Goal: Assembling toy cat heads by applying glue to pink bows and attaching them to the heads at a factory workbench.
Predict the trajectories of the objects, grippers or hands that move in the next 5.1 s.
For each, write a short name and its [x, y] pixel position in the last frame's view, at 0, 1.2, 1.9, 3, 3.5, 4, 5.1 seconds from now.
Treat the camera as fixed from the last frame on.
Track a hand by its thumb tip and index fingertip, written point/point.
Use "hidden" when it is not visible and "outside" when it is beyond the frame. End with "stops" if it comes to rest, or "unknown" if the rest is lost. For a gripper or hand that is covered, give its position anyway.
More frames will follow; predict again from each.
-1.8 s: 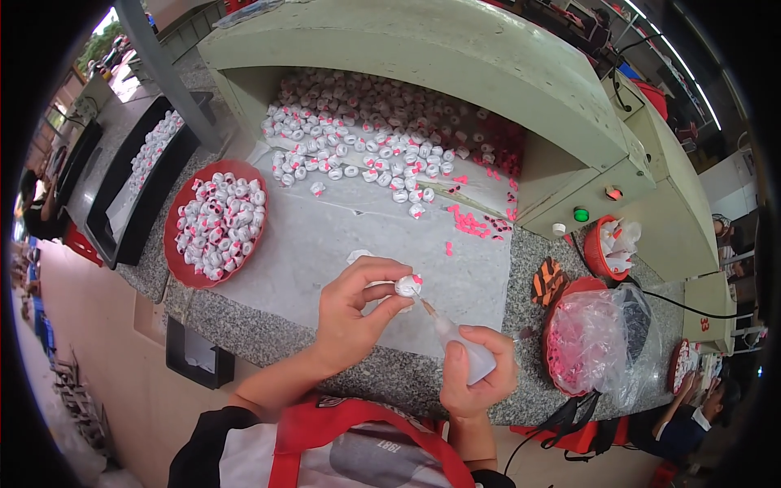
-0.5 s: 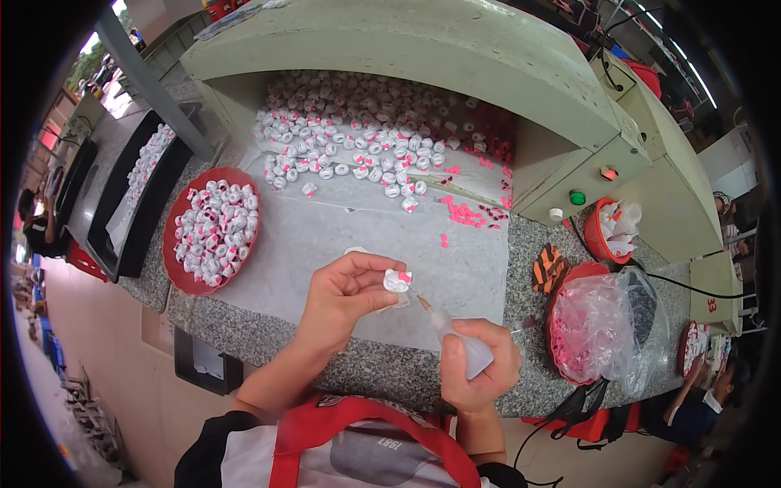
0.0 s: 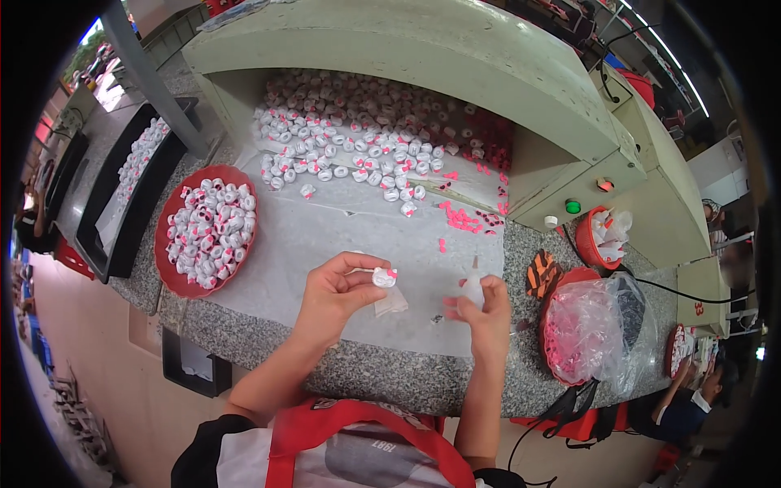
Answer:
translucent glue bottle: [473, 290] [458, 321] [411, 309] [483, 338] [462, 353] [461, 354] [502, 268]
white toy cat head with pink bow: [384, 277] [415, 297] [362, 298] [398, 274] [399, 285] [394, 285] [385, 281]
left hand: [382, 295]/[382, 265] [407, 306]/[416, 283] [353, 304]/[357, 283] [391, 290]/[393, 250] [395, 300]/[400, 267] [388, 298]/[395, 267] [378, 296]/[383, 264]
right hand: [461, 291]/[472, 276] [420, 308]/[429, 293] [372, 297]/[373, 286] [462, 332]/[483, 306] [440, 343]/[461, 327] [439, 343]/[454, 329] [490, 266]/[495, 256]

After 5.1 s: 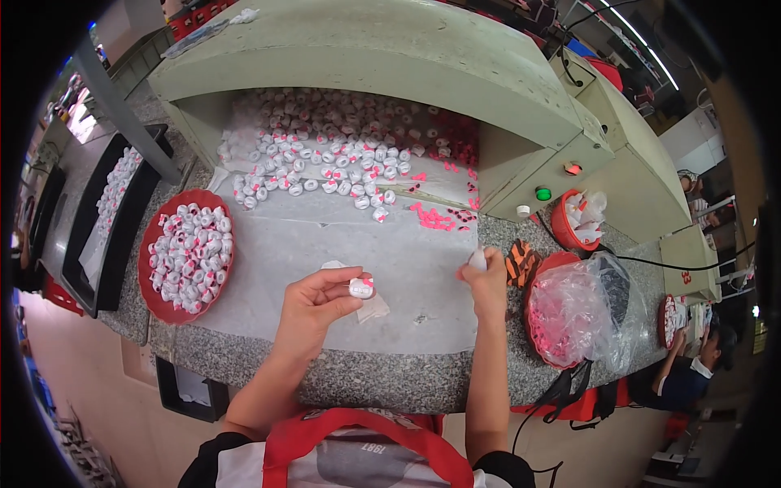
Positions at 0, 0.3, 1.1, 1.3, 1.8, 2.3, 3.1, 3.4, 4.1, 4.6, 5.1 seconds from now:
translucent glue bottle: [477, 262] [462, 243] [457, 271] [442, 282] [436, 283] [435, 318] [424, 306] [447, 332] [393, 318] [399, 326] [414, 301]
white toy cat head with pink bow: [361, 288] [355, 288] [357, 291] [372, 294] [375, 298] [382, 305] [385, 295] [398, 327] [354, 312] [342, 319] [336, 310]
tiny pink toy sunglasses: hidden hidden hidden hidden hidden [380, 314] [393, 320] [397, 322] [365, 323] [342, 323] [337, 312]
left hand: [356, 303]/[357, 272] [353, 303]/[355, 272] [355, 307]/[355, 276] [368, 309]/[368, 277] [369, 310]/[371, 280] [373, 321]/[379, 298] [379, 302]/[385, 287] [389, 335]/[395, 318] [349, 324]/[347, 309] [337, 330]/[331, 311] [333, 323]/[332, 305]
right hand: [464, 262]/[469, 252] [460, 244]/[466, 239] [435, 276]/[436, 269] [434, 284]/[439, 277] [428, 289]/[441, 281] [393, 317]/[398, 307] [389, 307]/[396, 294] [404, 331]/[410, 314] [360, 323]/[361, 307] [359, 326]/[369, 290] [371, 303]/[374, 297]

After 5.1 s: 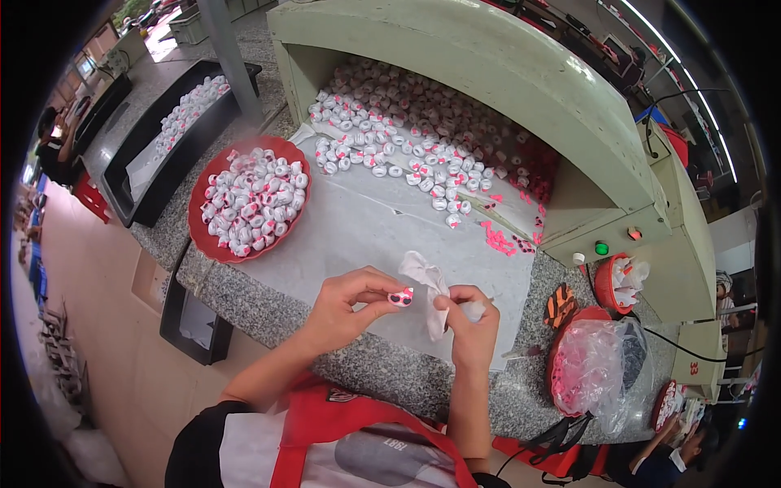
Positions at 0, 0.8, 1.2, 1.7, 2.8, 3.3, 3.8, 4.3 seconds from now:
translucent glue bottle: [472, 311] [445, 311] [420, 309] [487, 347] [520, 350] [515, 324] [500, 370] [495, 371]
white toy cat head with pink bow: hidden hidden hidden hidden hidden [452, 277] [459, 294] [458, 295]
crumpled white tissue: [430, 290] [406, 293] [406, 293] [406, 293] [406, 293] hidden hidden hidden
small metal snips: [521, 354] [521, 354] [521, 354] [521, 354] [492, 344] [490, 333] stops
left hand: [393, 308]/[399, 291] [322, 155]/[316, 138] [393, 187]/[379, 173] [434, 232]/[447, 218] [449, 261]/[455, 246] [450, 291]/[459, 262] [452, 309]/[459, 280] [450, 307]/[458, 279]
right hand: [432, 301]/[436, 296] [423, 304]/[433, 294] [412, 305]/[419, 291] [475, 338]/[483, 329] [514, 352]/[519, 338] [507, 331]/[514, 313] [483, 359]/[504, 346] [481, 359]/[499, 346]

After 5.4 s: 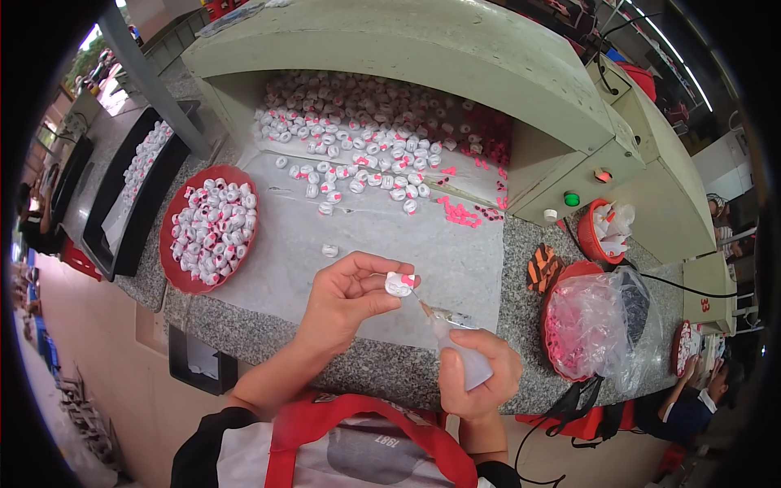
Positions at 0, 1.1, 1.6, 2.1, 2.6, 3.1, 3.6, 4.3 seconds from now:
translucent glue bottle: [465, 359] [483, 289] [449, 310] [457, 314] [454, 313] [406, 305] [411, 311] [462, 353]
white toy cat head with pink bow: [400, 283] [402, 275] [398, 281] [409, 287] [425, 289] [364, 292] hidden hidden
white toy cat head with pink bow: [330, 250] [330, 250] [330, 250] [330, 250] [330, 250] [330, 250] [351, 259] [399, 280]
tiny pink toy sunglasses: hidden [443, 275] [397, 288] [413, 297] [428, 289] hidden hidden hidden
left hand: [395, 304]/[395, 269] [398, 289]/[397, 262] [393, 292]/[393, 267] [401, 297]/[408, 271] [404, 276]/[411, 261] [357, 303]/[363, 284] [329, 257]/[341, 242] [395, 295]/[394, 272]
right hand: [446, 347]/[461, 333] [450, 278]/[451, 272] [410, 292]/[417, 288] [417, 300]/[426, 284] [422, 295]/[432, 281] [372, 298]/[374, 288] [388, 307]/[405, 287] [441, 341]/[462, 324]

